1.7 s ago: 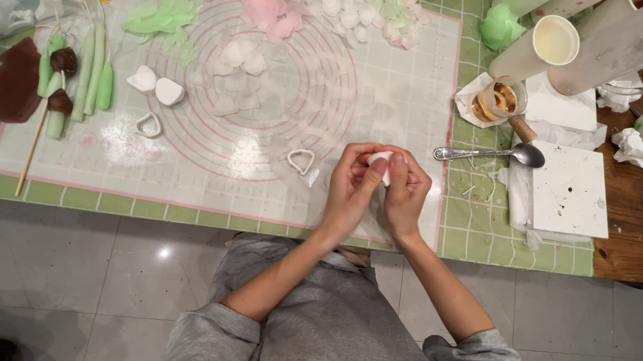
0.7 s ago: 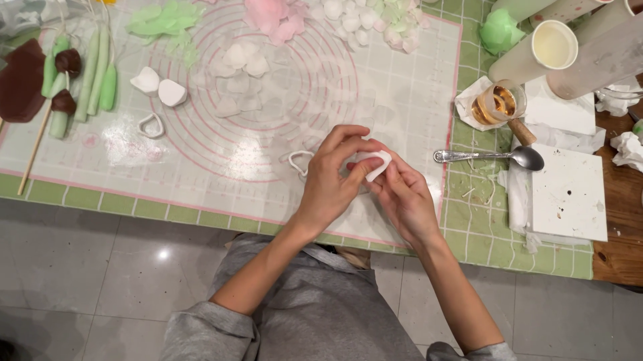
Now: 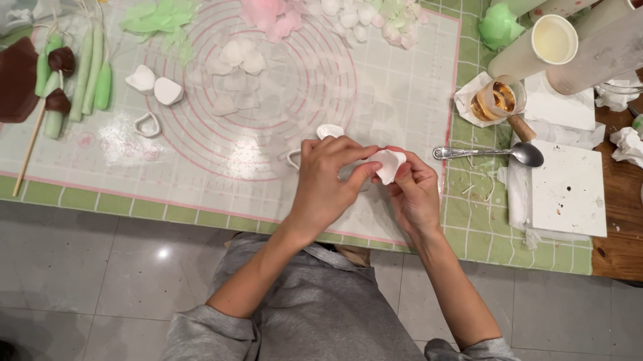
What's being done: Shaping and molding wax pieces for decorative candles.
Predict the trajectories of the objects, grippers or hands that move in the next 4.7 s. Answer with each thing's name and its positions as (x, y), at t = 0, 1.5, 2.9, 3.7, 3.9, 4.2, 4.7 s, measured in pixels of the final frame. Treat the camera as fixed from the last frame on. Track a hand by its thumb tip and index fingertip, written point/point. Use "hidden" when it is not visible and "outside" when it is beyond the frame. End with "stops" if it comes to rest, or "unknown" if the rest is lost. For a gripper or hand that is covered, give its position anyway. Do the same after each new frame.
white petal mold half: (388, 164) (429, 174) (414, 172) (424, 181) (421, 182) stops
white petal-shaped cutter: (293, 157) (402, 157) (392, 150) (397, 159) (397, 160) (398, 160) (397, 172)
left hand: (378, 167)/(378, 154) (389, 151)/(400, 140) (378, 163)/(379, 152) (394, 173)/(389, 157) (391, 175)/(388, 157) (388, 175)/(388, 157) (389, 178)/(386, 169)
right hand: (403, 162)/(387, 151) (400, 176)/(406, 151) (387, 173)/(390, 162) (392, 189)/(397, 156) (391, 189)/(396, 161) (390, 188)/(396, 160) (392, 194)/(391, 169)

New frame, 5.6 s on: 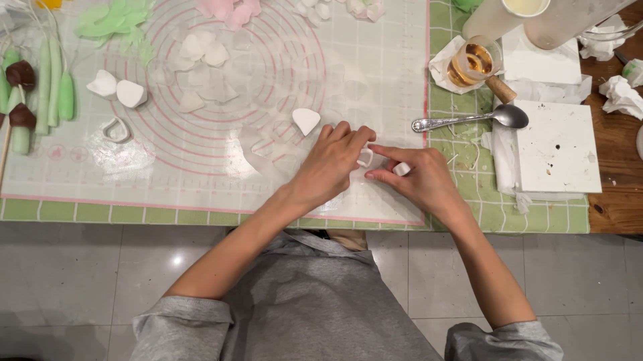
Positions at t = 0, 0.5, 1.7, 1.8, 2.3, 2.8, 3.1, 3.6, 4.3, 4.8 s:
white petal mold half: (401, 168) (391, 169) (395, 168) (397, 168) (410, 168) (393, 176) (393, 163) (387, 165) (380, 151) (347, 155)
white petal-shaped cutter: (365, 156) (372, 162) (361, 141) (357, 136) (362, 157) (340, 162) (331, 157) (324, 166) (290, 150) (262, 136)
thin white wax petal: hidden hidden hidden hidden (364, 155) (349, 156) (340, 157) (334, 169) (334, 143) (345, 154)
left hand: (353, 161)/(371, 140) (356, 166)/(371, 150) (358, 146)/(355, 142) (354, 137)/(352, 136) (364, 155)/(372, 151) (352, 159)/(360, 158) (342, 155)/(339, 145) (331, 160)/(329, 155) (321, 144)/(319, 141) (337, 155)/(332, 150)
right hand: (370, 178)/(370, 148) (372, 171)/(371, 163) (364, 176)/(372, 167) (365, 176)/(367, 158) (375, 163)/(373, 140) (355, 173)/(352, 153) (359, 163)/(355, 147) (355, 169)/(352, 165) (353, 143)/(343, 144) (360, 139)/(331, 135)

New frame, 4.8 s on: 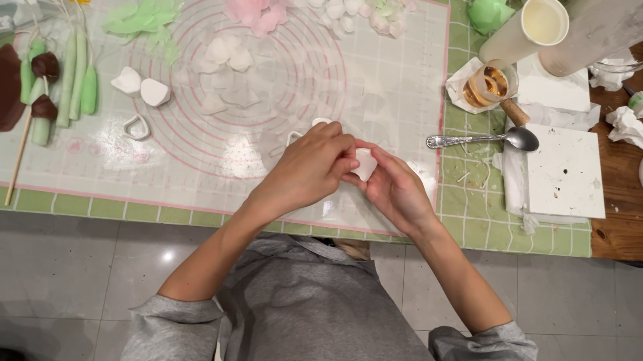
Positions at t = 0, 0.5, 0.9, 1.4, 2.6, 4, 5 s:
white petal mold half: (320, 121) (320, 121) (323, 123) (326, 125) (384, 169) (344, 180) (327, 162)
white petal mold half: (364, 163) (360, 167) (362, 165) (389, 151) (386, 166) (344, 177) (327, 160)
thin white wax petal: (363, 162) (360, 165) (362, 163) (389, 149) hidden hidden hidden
left hand: (356, 163)/(351, 158) (353, 165)/(337, 167) (356, 158)/(340, 139) (329, 146)/(327, 120) (384, 176)/(375, 127) (345, 185)/(346, 181) (307, 157)/(331, 159)
right hand: (378, 149)/(349, 143) (374, 153)/(345, 147) (377, 150)/(347, 143) (410, 138)/(379, 130) (382, 172)/(378, 153) (355, 186)/(340, 162) (325, 168)/(328, 147)

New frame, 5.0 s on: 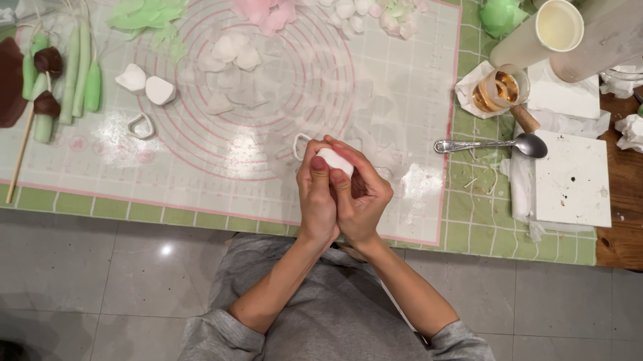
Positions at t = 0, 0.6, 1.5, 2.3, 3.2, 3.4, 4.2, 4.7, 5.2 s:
white petal mold half: (335, 161) (360, 160) (266, 104) stops
white petal mold half: (337, 159) (372, 159) (382, 157) (393, 132) (416, 70) stops
white petal-shaped cutter: (301, 145) (301, 145) (301, 145) (301, 145) (211, 57) (215, 65) (216, 41) stops
translucent wax sheet with cutouts: (363, 180) (363, 180) (363, 180) (363, 180) (363, 180) (365, 177) (447, 31) (420, 43) (399, 53)
translucent wax sheet with cutouts: hidden hidden hidden hidden hidden hidden (322, 116) (322, 116) (312, 106)
thin white wax petal: hidden hidden (382, 154) (393, 130) hidden hidden hidden hidden hidden
left hand: (315, 155)/(338, 158) (360, 141)/(353, 154) (352, 151)/(352, 130) (250, 90)/(232, 72) (223, 81)/(205, 62) (230, 91)/(219, 76) (287, 103)/(281, 77) (284, 81)/(276, 57) (253, 81)/(242, 63)
right hand: (333, 167)/(337, 146) (371, 168)/(370, 141) (395, 164)/(378, 143) (402, 138)/(397, 113) (371, 162)/(386, 147) (369, 170)/(383, 162) outside (330, 150)/(331, 79) (370, 77)/(367, 58)

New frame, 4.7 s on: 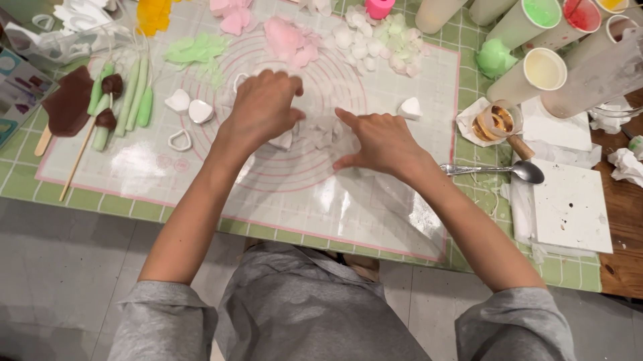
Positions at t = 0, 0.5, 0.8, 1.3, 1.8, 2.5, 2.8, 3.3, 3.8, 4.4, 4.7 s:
translucent wax sheet with cutouts: (412, 73) (397, 82) (390, 86) (453, 75) (452, 25) (400, 16) (510, 71) outside outside outside outside
translucent wax sheet with cutouts: (332, 125) (332, 109) (344, 92) (386, 76) (387, 57) (402, 51) (521, 90) outside outside outside outside
left hand: (303, 112)/(298, 92) (277, 111)/(270, 97) (294, 111)/(293, 99) (300, 53)/(299, 50) (333, 11)/(344, 5) (379, 0)/outside (501, 46)/(504, 23) outside outside outside outside
right hand: (339, 172)/(342, 113) (375, 110)/(373, 95) (374, 73)/(372, 69) (465, 51)/(449, 52) outside (516, 81)/(540, 48) (599, 115)/(562, 66) outside outside outside outside

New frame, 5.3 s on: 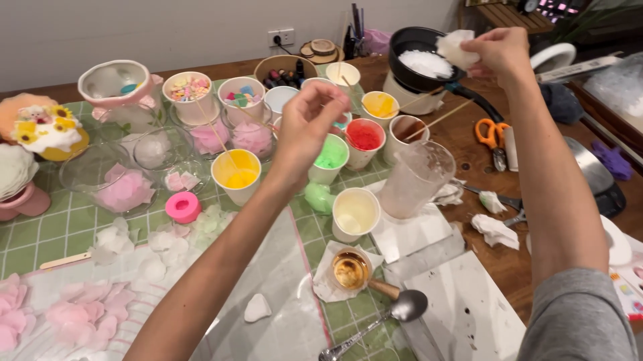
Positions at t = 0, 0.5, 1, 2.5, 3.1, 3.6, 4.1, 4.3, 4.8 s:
translucent wax sheet with cutouts: (457, 48) (440, 64) (440, 64) hidden hidden hidden hidden hidden hidden
translucent wax sheet with cutouts: (457, 48) (440, 64) (440, 64) hidden hidden hidden hidden hidden hidden
left hand: (342, 101)/(341, 101) (341, 110)/(339, 114) (334, 203)/(329, 203) outside outside outside outside outside outside
right hand: (460, 46)/(469, 47) (452, 31)/(454, 31) (376, 195)/(374, 189) outside outside outside outside outside outside

